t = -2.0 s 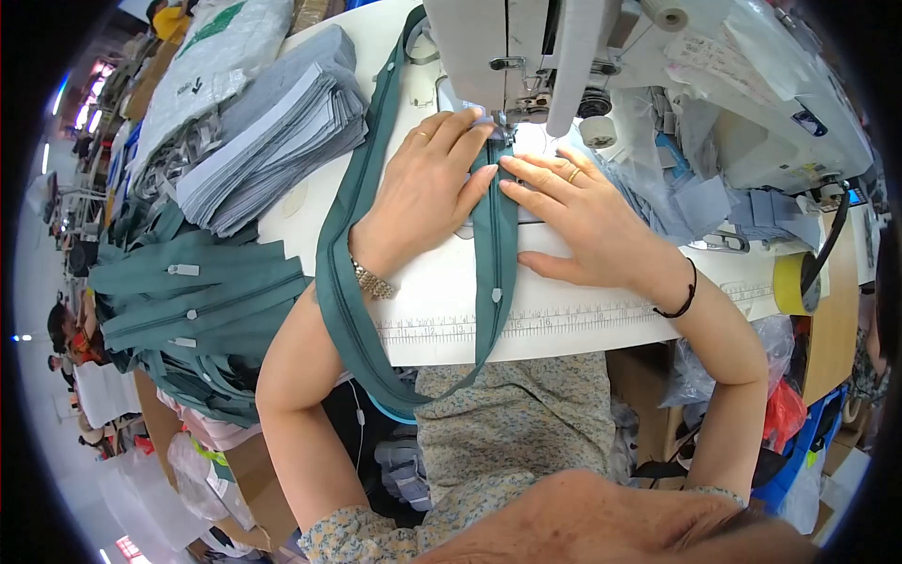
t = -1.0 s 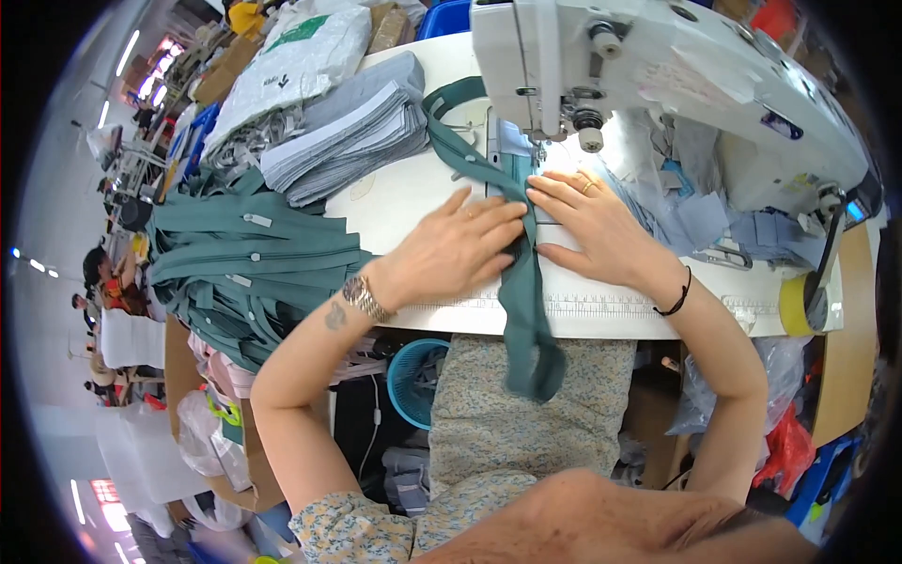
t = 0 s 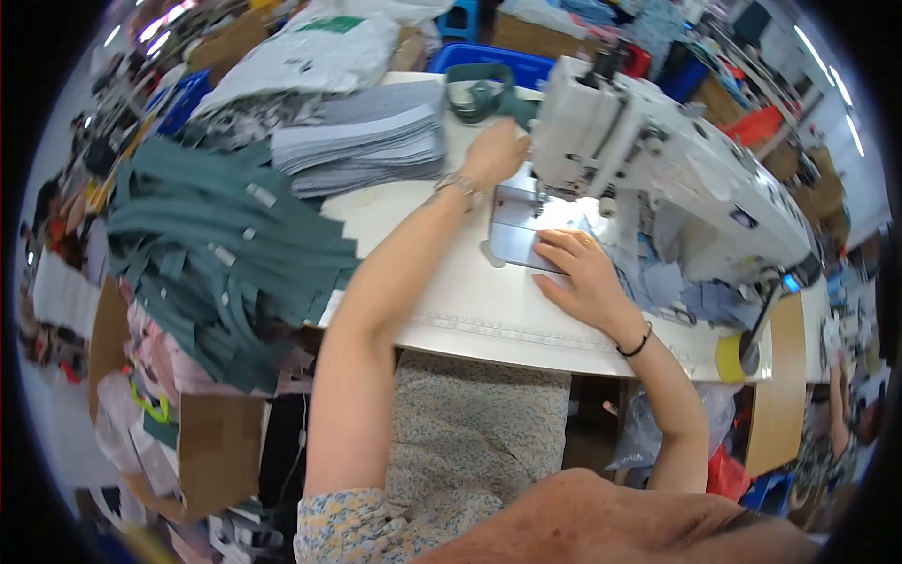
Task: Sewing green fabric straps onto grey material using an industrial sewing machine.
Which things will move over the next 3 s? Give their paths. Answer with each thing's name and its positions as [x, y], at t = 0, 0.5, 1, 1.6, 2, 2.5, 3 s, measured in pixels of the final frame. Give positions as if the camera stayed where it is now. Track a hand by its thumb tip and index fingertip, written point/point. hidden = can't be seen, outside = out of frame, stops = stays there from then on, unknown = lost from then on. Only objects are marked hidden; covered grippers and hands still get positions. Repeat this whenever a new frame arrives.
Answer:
left hand: [526, 142]/[510, 132] [487, 209]/[491, 183] [481, 208]/[487, 184] [479, 201]/[483, 178] unknown
right hand: [541, 278]/[539, 247] [595, 288]/[597, 279] [705, 308]/[705, 302] [705, 301]/[708, 295] [703, 298]/[706, 298] [699, 308]/[705, 293] [707, 303]/[708, 294]

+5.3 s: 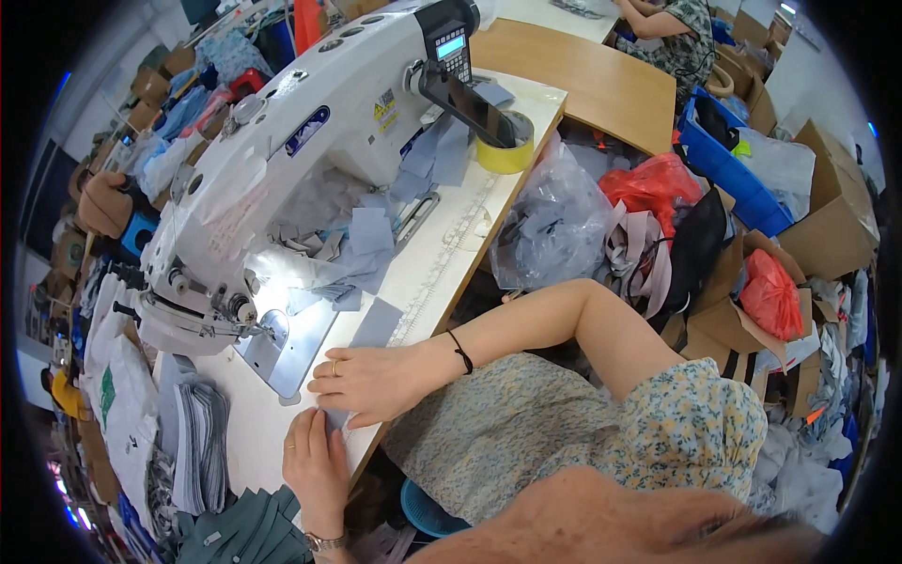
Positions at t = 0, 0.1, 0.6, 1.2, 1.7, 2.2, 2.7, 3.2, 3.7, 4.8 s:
long grey fabric strip: [359, 352] [365, 355] [352, 357] [330, 384] [313, 413] [310, 409] [309, 409] [305, 410] [307, 416] [301, 372]
left hand: [331, 432]/[315, 413] [331, 439]/[316, 418] [336, 432]/[318, 408] [332, 434]/[308, 417] [316, 445]/[296, 433] [317, 444]/[293, 424] [317, 445]/[295, 429] [317, 443]/[290, 420] [318, 447]/[287, 425] [329, 424]/[285, 406]
right hand: [357, 426]/[324, 400] [359, 424]/[326, 398] [355, 412]/[321, 394] [358, 416]/[328, 398] [354, 427]/[324, 408] [350, 429]/[323, 408] [352, 427]/[322, 406] [350, 427]/[322, 405] [356, 430]/[324, 408] [360, 354]/[323, 352]

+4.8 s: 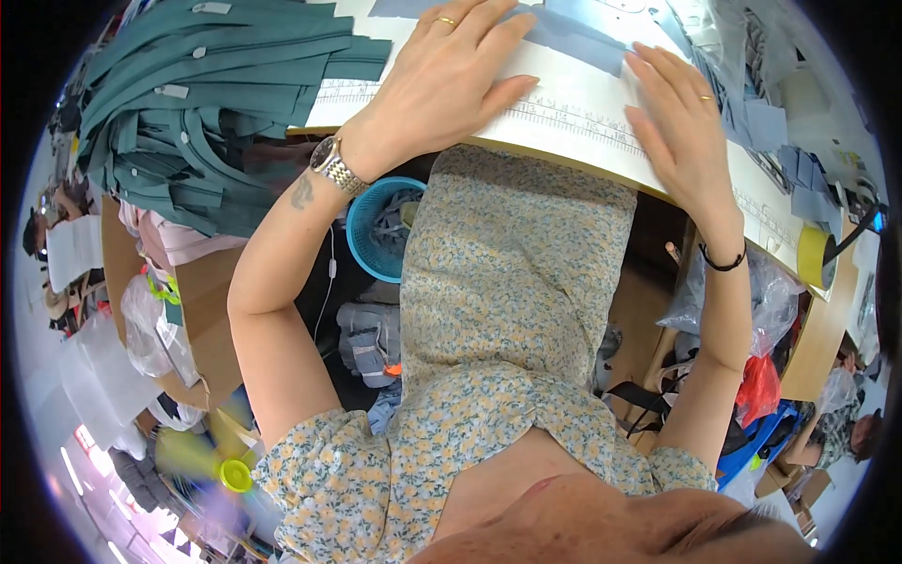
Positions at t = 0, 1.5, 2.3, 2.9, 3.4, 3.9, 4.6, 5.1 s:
long grey fabric strip: [528, 24] [447, 19] [447, 19] [501, 29] [483, 22] [481, 26] [485, 10] [489, 4]
small grey fabric patch: hidden hidden [603, 157] [603, 70] [597, 9] stops
left hand: [521, 80]/[521, 14] [635, 41]/[657, 32] [564, 159]/[587, 164] outside [565, 18]/[575, 10] [568, 26]/[577, 15] [567, 27]/[586, 19] [566, 33]/[590, 20]
right hand: [634, 108]/[622, 58] [704, 148]/[712, 128] [678, 138]/[686, 114] [585, 124]/[580, 62] [604, 89]/[603, 37] [612, 80]/[617, 39] stops

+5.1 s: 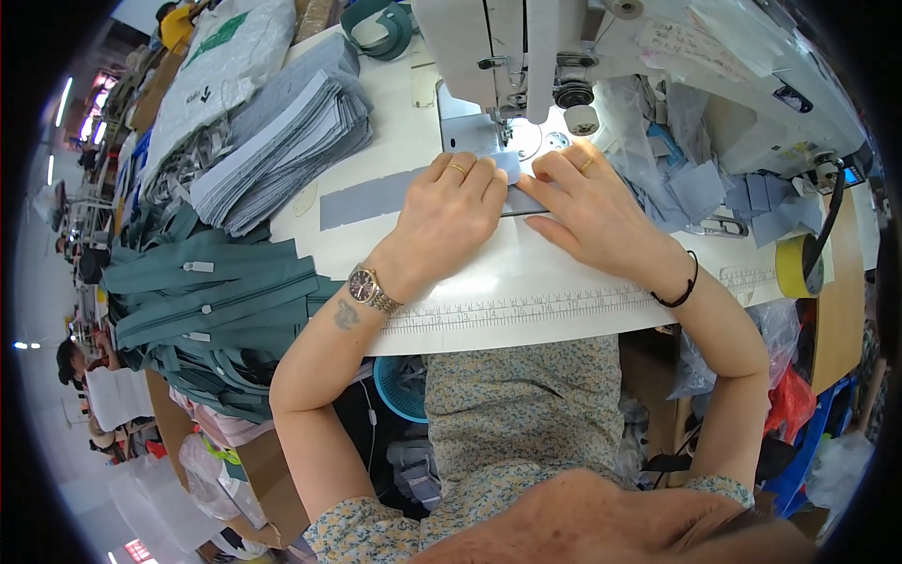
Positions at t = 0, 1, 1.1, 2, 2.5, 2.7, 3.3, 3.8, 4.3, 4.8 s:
green zipper strap: hidden hidden hidden [235, 347] [319, 274] [298, 261] [324, 237] [322, 243] [293, 205] [253, 231]
long grey fabric strip: [416, 190] [416, 178] [422, 177] [408, 189] [408, 189] [408, 189] [408, 189] [362, 189] hidden hidden
small grey fabric patch: [505, 166] [516, 167] [523, 172] [497, 168] [497, 168] hidden hidden hidden hidden hidden
left hand: [485, 195]/[500, 174] [500, 192]/[507, 174] [500, 192]/[505, 173] [451, 283]/[453, 267] [406, 201]/[412, 195] [498, 156]/[483, 150] [500, 166]/[476, 163] [494, 157]/[470, 156] [260, 212]/[261, 206] [228, 183]/[222, 171]
right hand: [535, 223]/[525, 183] [557, 189]/[534, 165] [558, 188]/[536, 165] [559, 179]/[533, 159] [546, 191]/[529, 170] [548, 199]/[534, 183] [549, 201]/[536, 184] [544, 196]/[527, 177] [542, 190]/[526, 172] [546, 183]/[529, 165]

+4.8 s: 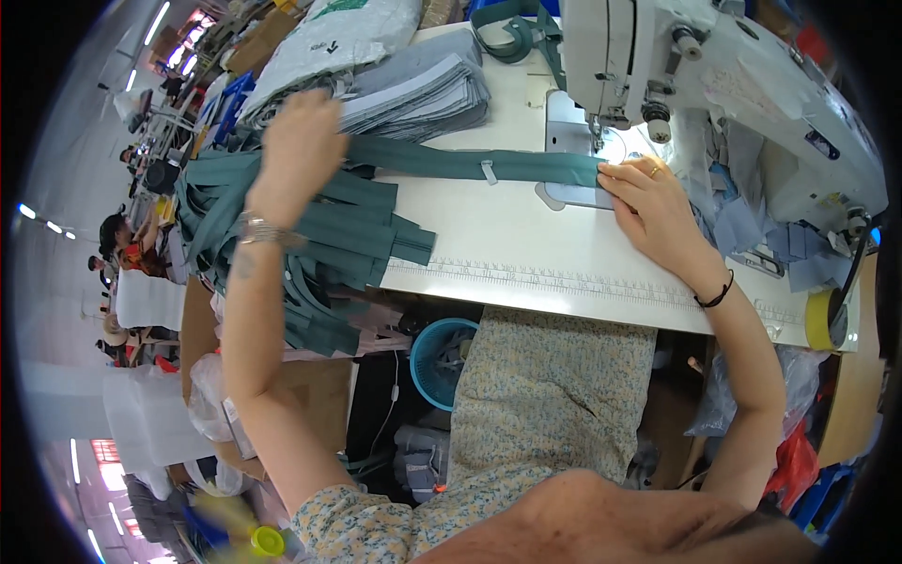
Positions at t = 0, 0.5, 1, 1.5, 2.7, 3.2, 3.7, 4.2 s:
green zipper strap: [378, 154] [404, 143] [404, 143] [404, 143] [414, 135] [412, 129] [419, 127] [408, 130]
long grey fabric strip: hidden [383, 103] [499, 171] [504, 173] [504, 171] [501, 159] [504, 152] [498, 141]
left hand: [341, 125]/[338, 113] [431, 86]/[429, 91] [559, 184]/[572, 173] [567, 196]/[589, 177] [556, 198]/[580, 183] [556, 186]/[575, 174] [563, 183]/[580, 170] [569, 166]/[583, 146]
right hand: [617, 197]/[606, 178] [617, 206]/[605, 184] [612, 207]/[603, 187] [614, 215]/[604, 193] [614, 209]/[606, 190] [604, 217]/[604, 182] [606, 212]/[608, 175] [606, 208]/[606, 165]

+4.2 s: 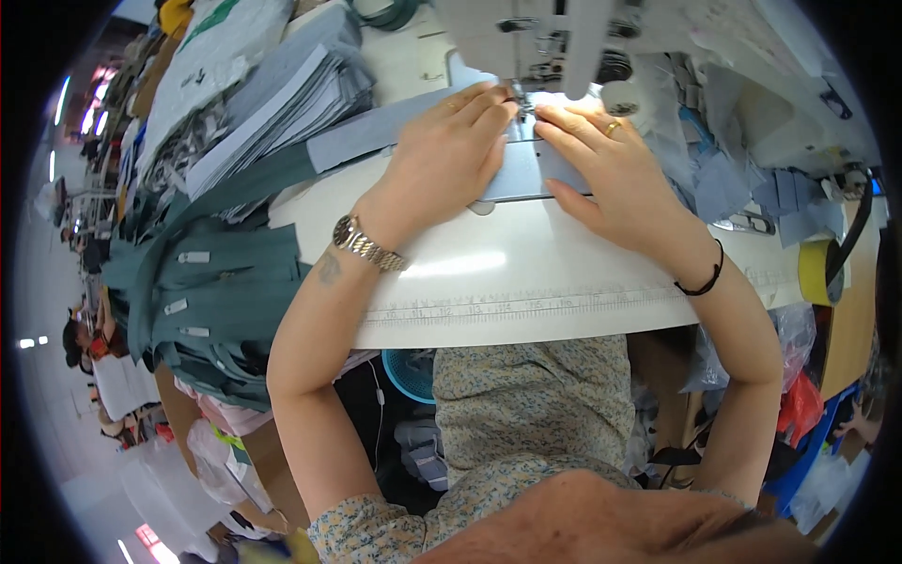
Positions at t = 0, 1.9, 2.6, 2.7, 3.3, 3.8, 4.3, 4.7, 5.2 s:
green zipper strap: [268, 175] [271, 238] [301, 245] [297, 239] [278, 251] [272, 225] stops
long grey fabric strip: hidden [415, 177] [486, 141] [486, 141] [486, 141] hidden hidden hidden hidden
left hand: [498, 137]/[511, 108] [189, 197]/[186, 173] [493, 216]/[480, 197] [450, 222]/[448, 216] [485, 161]/[477, 164] [494, 158]/[500, 140] [497, 177]/[534, 144] [491, 179]/[529, 153] [509, 176]/[535, 150]
right hand: [554, 181]/[545, 127] [432, 257]/[382, 218] [541, 202]/[509, 168] [546, 205]/[520, 169] [545, 218]/[526, 173] [546, 217]/[537, 171] [557, 209]/[544, 176] [553, 212]/[546, 183] [563, 201]/[550, 174]

